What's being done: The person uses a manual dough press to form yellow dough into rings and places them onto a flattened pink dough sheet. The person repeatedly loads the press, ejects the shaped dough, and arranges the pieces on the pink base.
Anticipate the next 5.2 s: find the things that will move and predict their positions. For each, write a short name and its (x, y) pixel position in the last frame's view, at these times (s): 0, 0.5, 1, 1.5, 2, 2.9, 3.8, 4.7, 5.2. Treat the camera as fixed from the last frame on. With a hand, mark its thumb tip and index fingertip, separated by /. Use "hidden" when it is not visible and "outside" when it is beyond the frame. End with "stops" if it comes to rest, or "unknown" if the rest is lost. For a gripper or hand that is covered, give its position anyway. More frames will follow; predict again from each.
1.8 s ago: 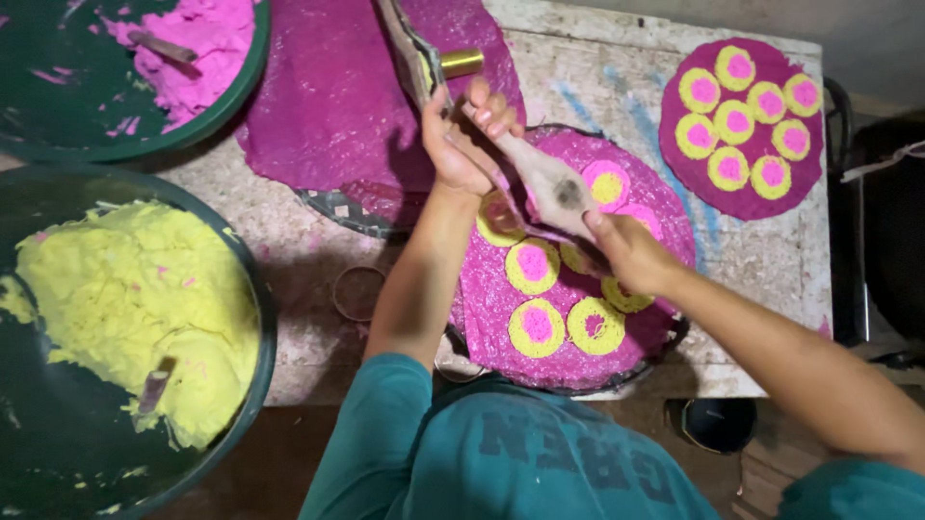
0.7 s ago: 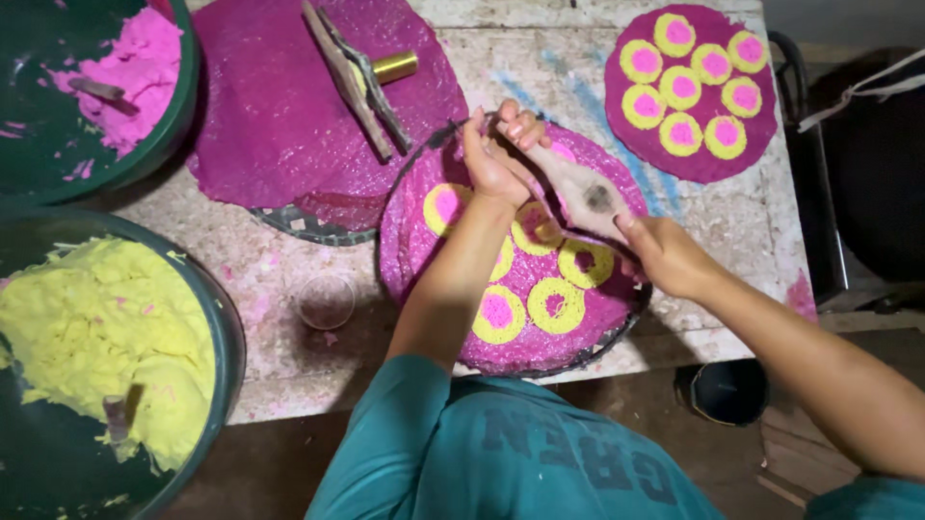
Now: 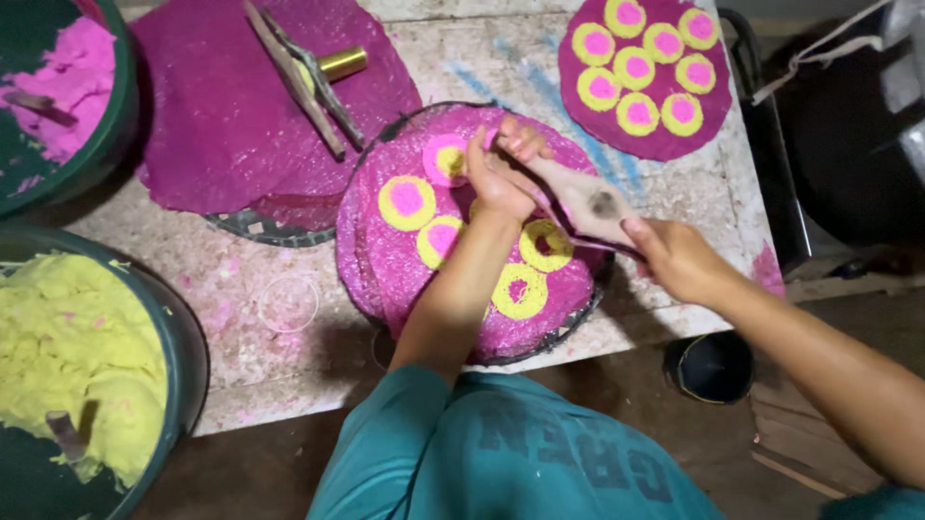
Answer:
wooden press with pink dough: (585, 207) (568, 220) (554, 249) (511, 261) (223, 169) (237, 183) stops
pink sheet with yellow and pink dough rounds: (480, 235) (480, 235) (480, 235) (480, 235) (480, 235) (491, 206) (503, 217) (704, 157) (723, 154)
left hand: (482, 121)/(502, 138) (465, 131)/(491, 147) (437, 187)/(456, 195) (347, 197)/(406, 204) (220, 429)/(228, 404) (390, 246)/(377, 221) (399, 246)/(389, 244) (646, 79)/(635, 67) (539, 108)/(529, 79)
right hand: (629, 222)/(637, 262) (613, 232)/(610, 267) (595, 263)/(602, 290) (559, 271)/(564, 290) (251, 245)/(273, 218) (597, 125)/(601, 127) (589, 136)/(593, 130) (839, 148)/(843, 148) (735, 201)/(740, 188)

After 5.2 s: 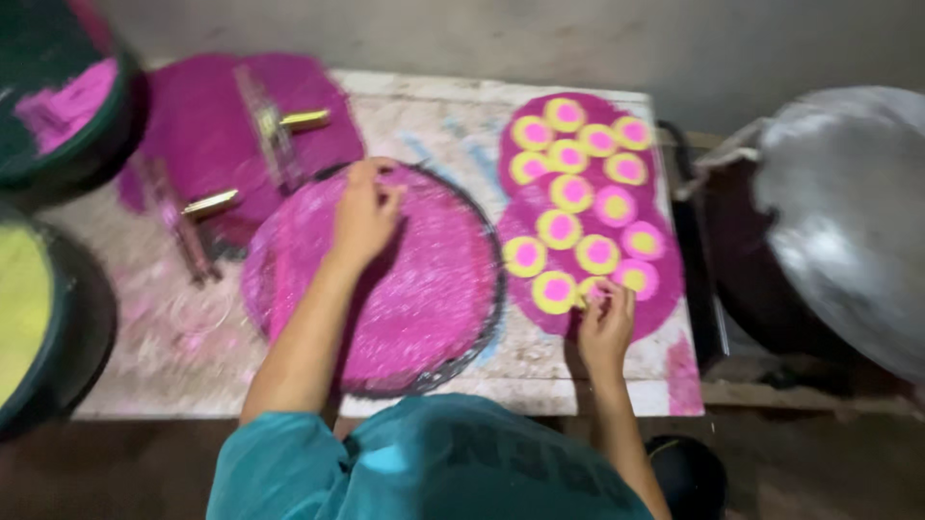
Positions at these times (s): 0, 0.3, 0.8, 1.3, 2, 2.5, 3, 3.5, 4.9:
wooden press with yellow dough: (270, 129) (270, 129) (270, 129) (265, 133) (127, 385) outside (43, 440) outside outside
pink sheet with yellow and pink dough rounds: (590, 253) (539, 249) (539, 249) (539, 249) (539, 249) (539, 249) (539, 249) hidden hidden
thin white plastic ring: (181, 319) (181, 319) (181, 319) (225, 326) (296, 292) stops
left hand: (398, 188)/(388, 164) (178, 336)/(159, 322) (191, 367)/(186, 347) (188, 365)/(186, 357) (204, 413)/(252, 394) (150, 515)/(170, 486) outside outside outside
right hand: (594, 295)/(600, 283) (419, 300)/(417, 284) (230, 287)/(223, 258) (281, 171)/(288, 125) (179, 399)/(199, 334) outside/(285, 483) outside outside outside

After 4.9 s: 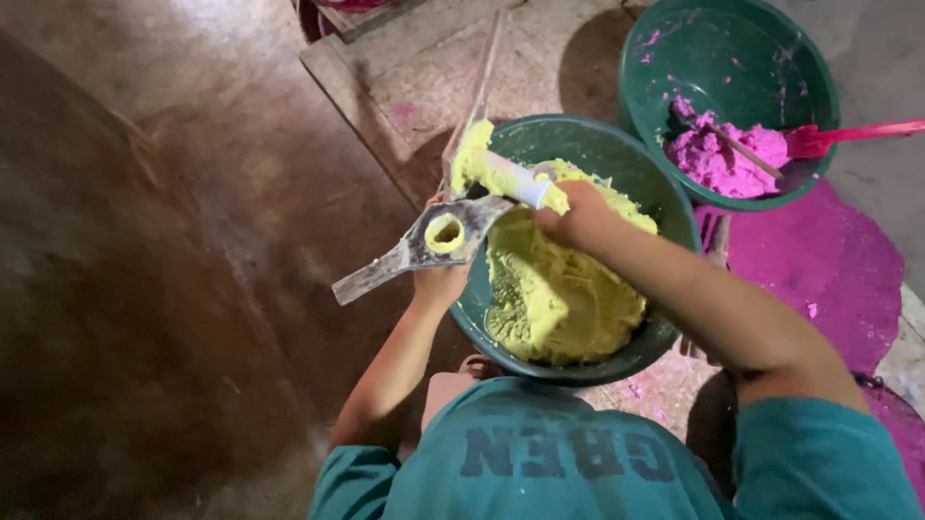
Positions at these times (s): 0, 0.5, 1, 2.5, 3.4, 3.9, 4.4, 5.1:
wooden press with yellow dough: (452, 217) (447, 219) (451, 213) (500, 234) (474, 205) (491, 212) (513, 202) (528, 252)
flat wooden dough spatula: hidden hidden (647, 351) (525, 223) (539, 215) (538, 213) (578, 239) (619, 294)
left hand: (480, 229)/(465, 202) (475, 226)/(458, 199) (483, 220)/(461, 187) (529, 253)/(517, 222) (498, 242)/(487, 204) (511, 225)/(495, 182) (529, 234)/(523, 182) (531, 262)/(537, 183)
right hand: (539, 210)/(538, 199) (550, 312)/(559, 314) (665, 364)/(630, 346) (583, 324)/(570, 255) (581, 283)/(576, 284) (595, 292)/(586, 248) (602, 281)/(593, 246) (645, 304)/(633, 311)

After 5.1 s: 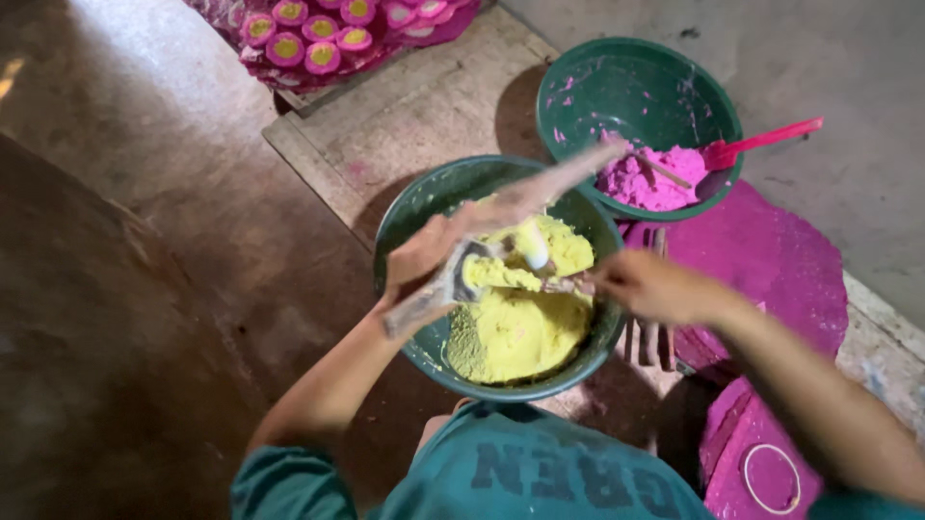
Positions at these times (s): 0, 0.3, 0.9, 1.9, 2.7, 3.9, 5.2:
wooden press with yellow dough: (474, 260) (478, 301) (461, 286) (427, 216) (443, 198) (767, 498) (874, 507)
flat wooden dough spatula: (556, 283) (549, 311) (546, 304) (544, 233) (508, 207) (489, 258) (489, 258)
left hand: (479, 269)/(470, 200) (492, 320)/(503, 277) (476, 301)/(475, 254) (446, 245)/(443, 210) (482, 237)/(480, 208) outside/(734, 472) (814, 372)/(846, 360)
right hand: (582, 290)/(578, 301) (540, 335)/(516, 305) (543, 321)/(532, 302) (588, 266)/(575, 246) (528, 233)/(529, 201) outside outside

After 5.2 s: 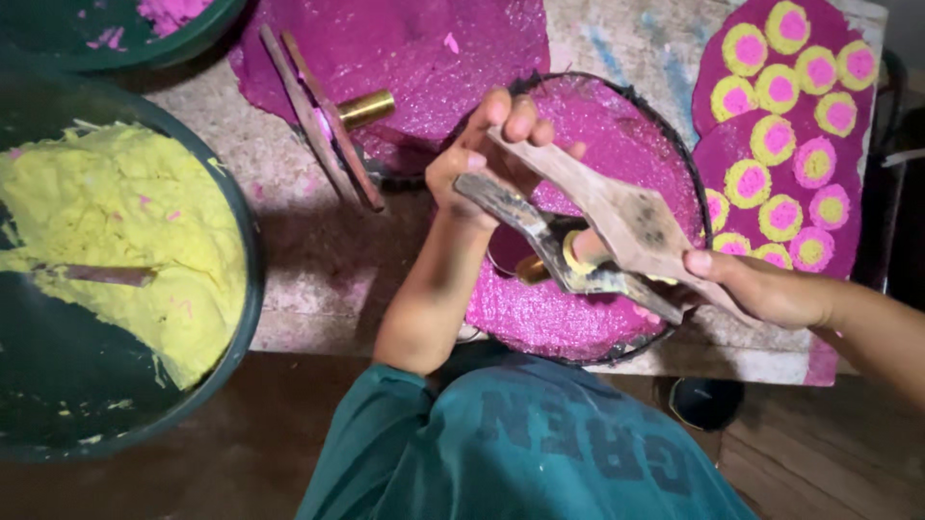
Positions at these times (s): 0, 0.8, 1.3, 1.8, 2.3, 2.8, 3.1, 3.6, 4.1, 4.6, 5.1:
wooden press with yellow dough: (607, 243) (573, 221) (548, 225) (728, 264) (738, 276) (746, 271) (735, 252) (731, 262) (736, 267) (718, 265) (711, 274)
round black tray with pink sheets: (578, 217) (578, 217) (578, 217) (578, 217) (578, 217) (586, 214) (599, 205) (600, 207) (605, 206) (597, 207) (592, 204)
thin white plastic ring: (512, 248) (512, 248) (520, 244) (531, 238) (551, 240) (565, 174) (565, 174) (542, 209) (493, 113) (458, 123) (523, 213)
left hand: (477, 165)/(493, 128) (441, 125)/(473, 126) (435, 114)/(450, 124) (518, 275)/(529, 179) (525, 273)/(541, 190) (490, 140)/(481, 87) (494, 202)/(488, 163) (536, 182)/(536, 172) (453, 121)/(453, 89) (423, 108)/(430, 92) (535, 183)/(531, 171)
right hand: (690, 258)/(650, 278) (631, 245)/(618, 266) (601, 256)/(589, 284) (798, 333)/(726, 290) (792, 350)/(700, 301) (794, 344)/(716, 297) (770, 330)/(706, 275) (768, 334)/(695, 282) (771, 341)/(694, 286) (750, 338)/(684, 292) (738, 344)/(688, 299)

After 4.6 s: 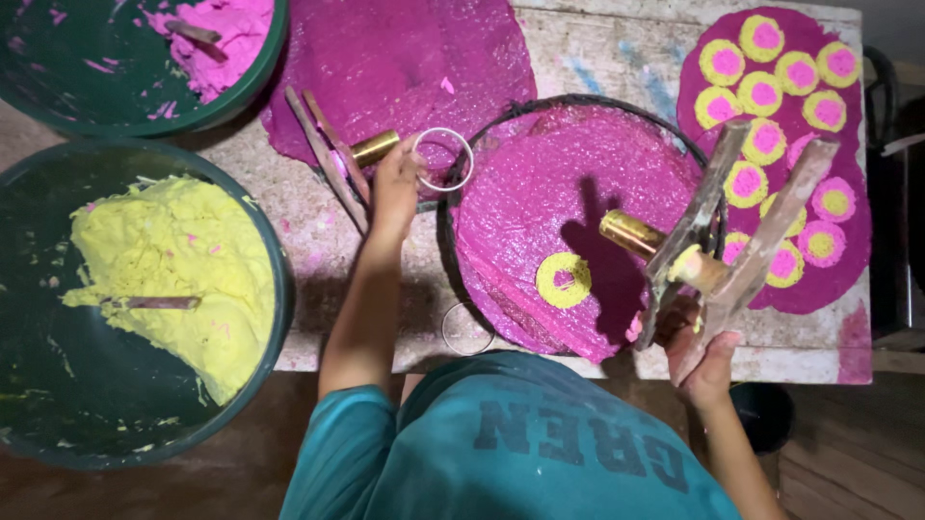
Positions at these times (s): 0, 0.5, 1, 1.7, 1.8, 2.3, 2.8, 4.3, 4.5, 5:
wooden press with yellow dough: (705, 272) (701, 281) (650, 267) (512, 229) (519, 230) (512, 213) (601, 211) (702, 254) (702, 255) (699, 247)
thin white plastic ring: (441, 159) (507, 235) (509, 247) (509, 247) (509, 247) (509, 247) (509, 247) (515, 244) (515, 243) (525, 204)
left hand: (412, 149)/(419, 135) (516, 206)/(514, 197) (513, 188)/(516, 166) (381, 153)/(413, 168) (388, 157)/(417, 172) (384, 133)/(418, 152) (482, 168)/(503, 153) (523, 275)/(540, 241) (520, 271)/(536, 235) (522, 244)/(514, 154)
right hand: (742, 341)/(678, 301) (734, 349)/(683, 308) (695, 326)/(654, 297) (558, 240)/(566, 273) (561, 239)/(570, 274) (550, 233)/(564, 244) (658, 236)/(654, 262) (748, 310)/(678, 290) (748, 310)/(689, 286) (744, 300)/(695, 271)

